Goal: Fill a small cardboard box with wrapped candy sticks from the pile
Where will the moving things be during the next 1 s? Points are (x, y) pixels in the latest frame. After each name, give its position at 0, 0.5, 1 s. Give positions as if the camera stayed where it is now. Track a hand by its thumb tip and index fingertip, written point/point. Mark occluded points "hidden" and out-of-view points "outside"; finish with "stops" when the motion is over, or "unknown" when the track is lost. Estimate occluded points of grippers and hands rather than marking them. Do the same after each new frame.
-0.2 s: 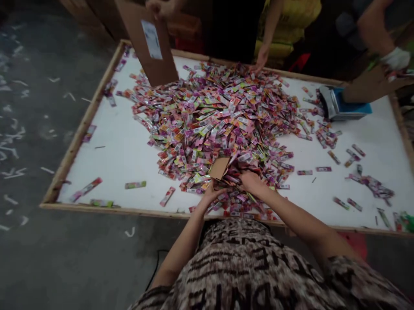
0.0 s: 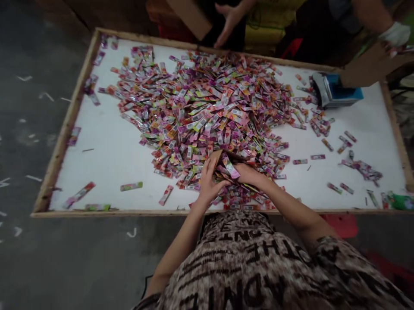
small cardboard box with white label: (228, 171) (234, 166) (235, 167)
left hand: (227, 180)/(215, 160) (225, 160)/(226, 151) (225, 160)/(225, 150)
right hand: (230, 178)/(226, 171) (232, 175)/(226, 164) (237, 153)/(242, 142)

